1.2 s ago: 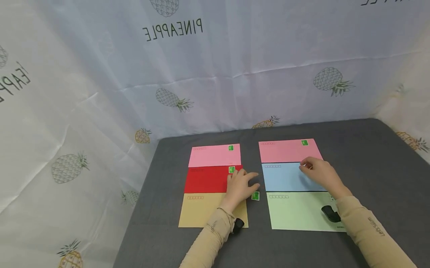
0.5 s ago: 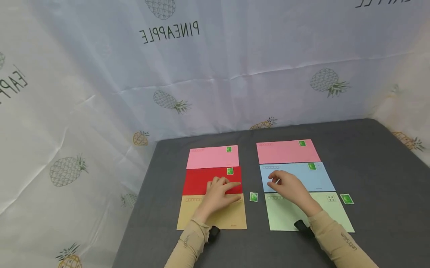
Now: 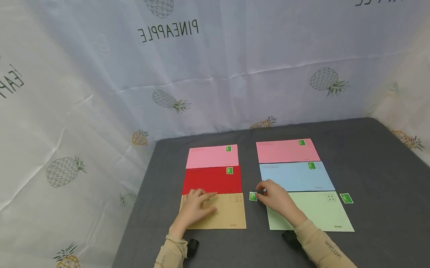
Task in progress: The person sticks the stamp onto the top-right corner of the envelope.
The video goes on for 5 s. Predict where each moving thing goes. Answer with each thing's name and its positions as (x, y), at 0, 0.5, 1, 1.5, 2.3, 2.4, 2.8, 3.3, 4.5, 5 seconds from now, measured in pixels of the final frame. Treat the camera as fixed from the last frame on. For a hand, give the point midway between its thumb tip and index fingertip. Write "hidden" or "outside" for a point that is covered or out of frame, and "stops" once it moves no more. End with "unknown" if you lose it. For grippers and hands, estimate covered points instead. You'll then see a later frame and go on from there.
green postage stamp: (253, 197) (253, 197) (253, 196) (254, 199) (242, 197) (239, 197) (233, 198) stops
left hand: (216, 204) (196, 209) (189, 211) (189, 211) (188, 211) (188, 211) (188, 212) (188, 211) (189, 210) (190, 206)
right hand: (258, 196) (254, 200) (255, 199) (256, 199) (245, 197) (242, 197) (236, 197) stops

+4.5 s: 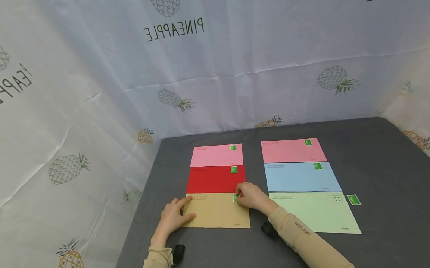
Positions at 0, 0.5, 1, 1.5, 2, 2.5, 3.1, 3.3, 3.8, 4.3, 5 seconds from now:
left hand: (193, 209) (194, 205) (207, 202) (233, 197) (269, 203) (290, 214) stops
right hand: (238, 200) (238, 197) (251, 193) (271, 196) (299, 194) (334, 190) (357, 193) (356, 192) (355, 193) (354, 197) (354, 197)

